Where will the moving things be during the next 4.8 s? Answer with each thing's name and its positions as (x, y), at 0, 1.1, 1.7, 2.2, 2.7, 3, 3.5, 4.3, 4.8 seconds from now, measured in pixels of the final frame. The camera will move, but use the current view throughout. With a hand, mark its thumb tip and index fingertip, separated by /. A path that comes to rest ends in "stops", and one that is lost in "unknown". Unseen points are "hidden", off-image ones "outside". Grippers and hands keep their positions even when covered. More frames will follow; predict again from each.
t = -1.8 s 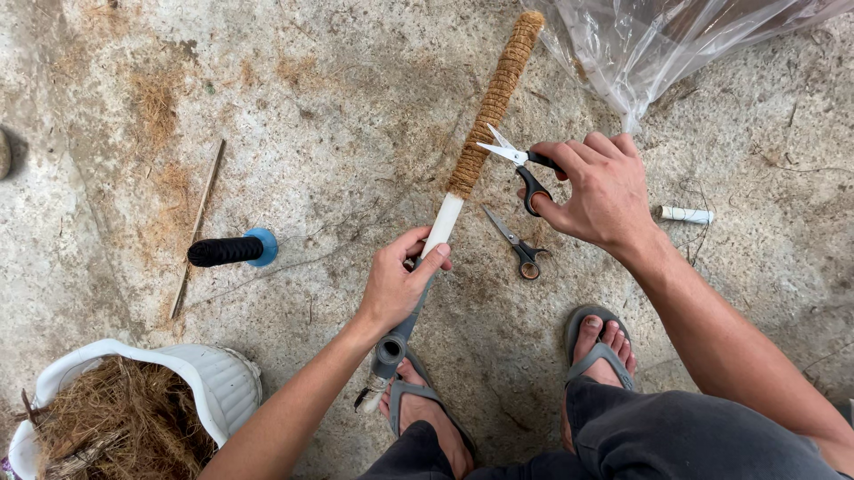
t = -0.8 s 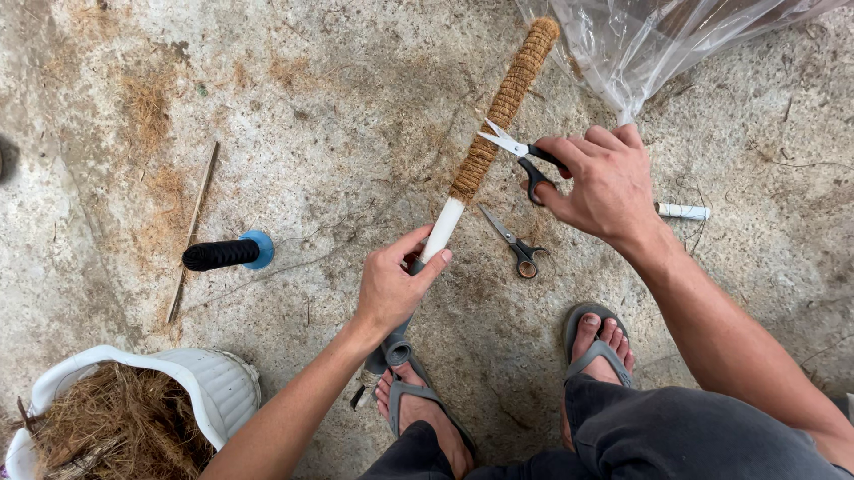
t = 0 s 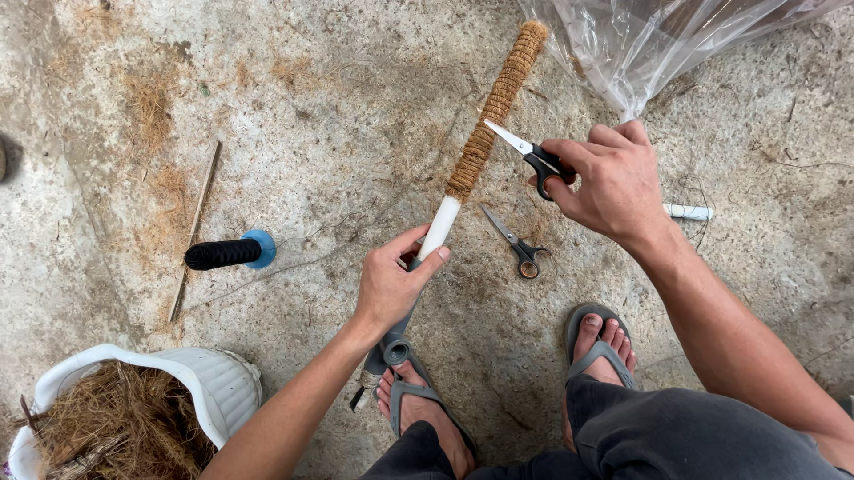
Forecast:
black-handled scissors: (528, 149) (506, 163) (503, 170) (503, 173) (490, 187) (491, 182) (500, 171) (524, 147) (535, 139)
right hand: (548, 180)/(545, 151) (527, 184)/(523, 160) (522, 188)/(518, 166) (524, 198)/(519, 170) (514, 220)/(510, 181) (514, 207)/(510, 180) (521, 197)/(519, 168) (535, 181)/(539, 144) (538, 170)/(548, 144)

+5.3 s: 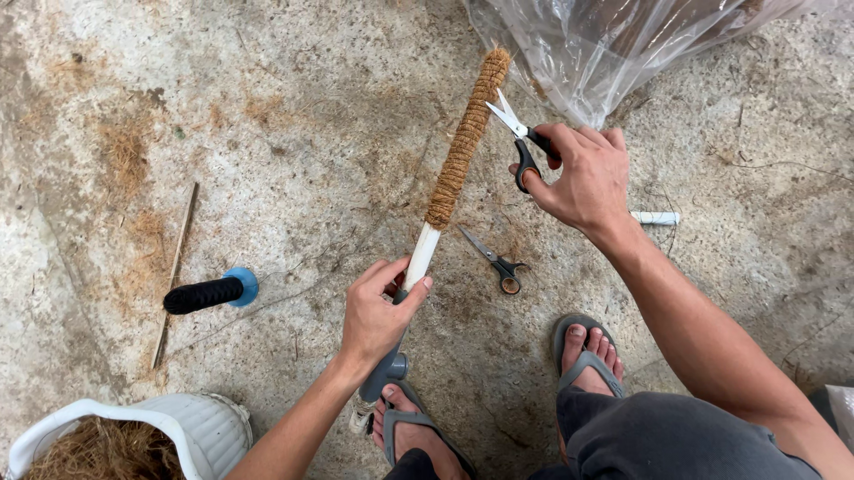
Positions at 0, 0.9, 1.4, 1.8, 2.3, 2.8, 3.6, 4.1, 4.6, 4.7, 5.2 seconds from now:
black-handled scissors: (522, 132) (543, 114) (547, 115) (565, 101) (559, 104) (588, 87) (604, 106) (608, 103) (608, 108) (619, 97) (595, 108)
left hand: (429, 283)/(414, 259) (432, 285)/(418, 258) (431, 282)/(418, 259) (431, 282)/(419, 259) (428, 281)/(416, 255) (423, 279)/(408, 249) (422, 279)/(410, 251) (419, 282)/(408, 252) (415, 282)/(407, 252) (415, 283)/(407, 252) (409, 275)/(405, 243)
right hand: (520, 170)/(535, 139) (539, 153)/(559, 122) (537, 151)/(562, 124) (550, 134)/(572, 119) (541, 138)/(561, 120) (581, 128)/(590, 106) (605, 147)/(619, 131) (611, 141)/(617, 127) (617, 145)/(624, 129) (623, 133)/(626, 122) (602, 155)/(605, 128)

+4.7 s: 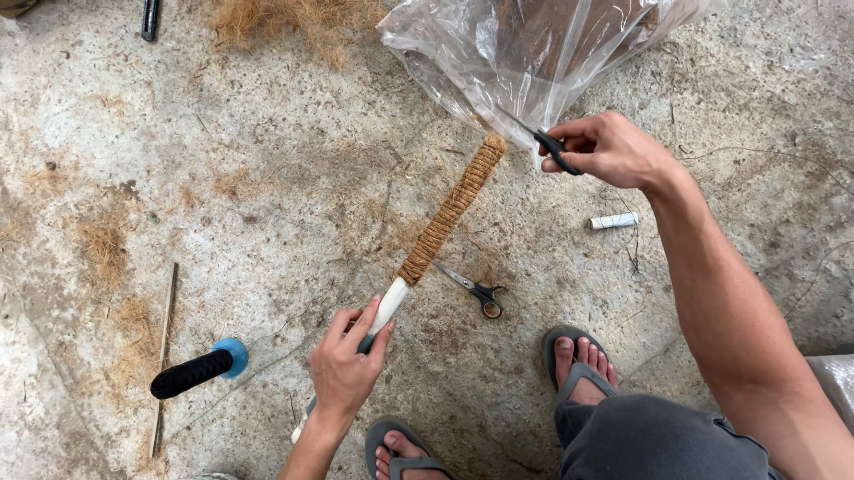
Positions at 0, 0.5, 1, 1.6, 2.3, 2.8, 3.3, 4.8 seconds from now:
black-handled scissors: (538, 135) (519, 147) (525, 144) (479, 170) (466, 159) (476, 154) (474, 149) (476, 161)
left hand: (391, 329)/(379, 301) (383, 322)/(375, 293) (388, 323)/(382, 294) (383, 322)/(388, 297) (385, 323)/(402, 304) (387, 324)/(398, 299) stops
right hand: (547, 164)/(550, 153) (532, 185)/(533, 162) (552, 171)/(544, 147) (478, 203)/(491, 167) (472, 180)/(478, 158) (476, 182)/(487, 160) (483, 174)/(491, 157) (480, 190)/(489, 163)

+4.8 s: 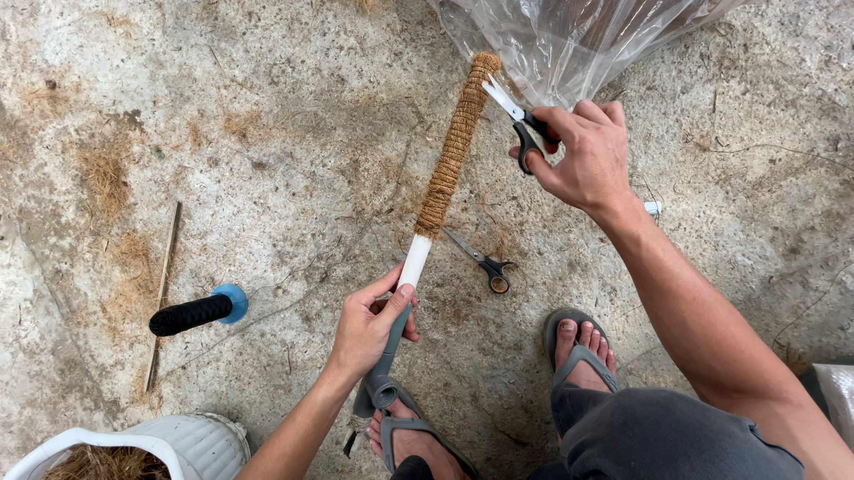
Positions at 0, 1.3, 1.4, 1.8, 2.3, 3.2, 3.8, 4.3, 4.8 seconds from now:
left hand: (408, 290)/(408, 261) (410, 291)/(398, 261) (411, 293)/(398, 261) (400, 287)/(392, 258) stops
right hand: (519, 149)/(532, 120) (528, 154)/(532, 126) (525, 148)/(529, 124) (530, 161)/(538, 127) (532, 151)/(543, 131) (530, 155)/(542, 134) (536, 155)/(539, 133) (534, 152)/(537, 128) (524, 157)/(531, 131)

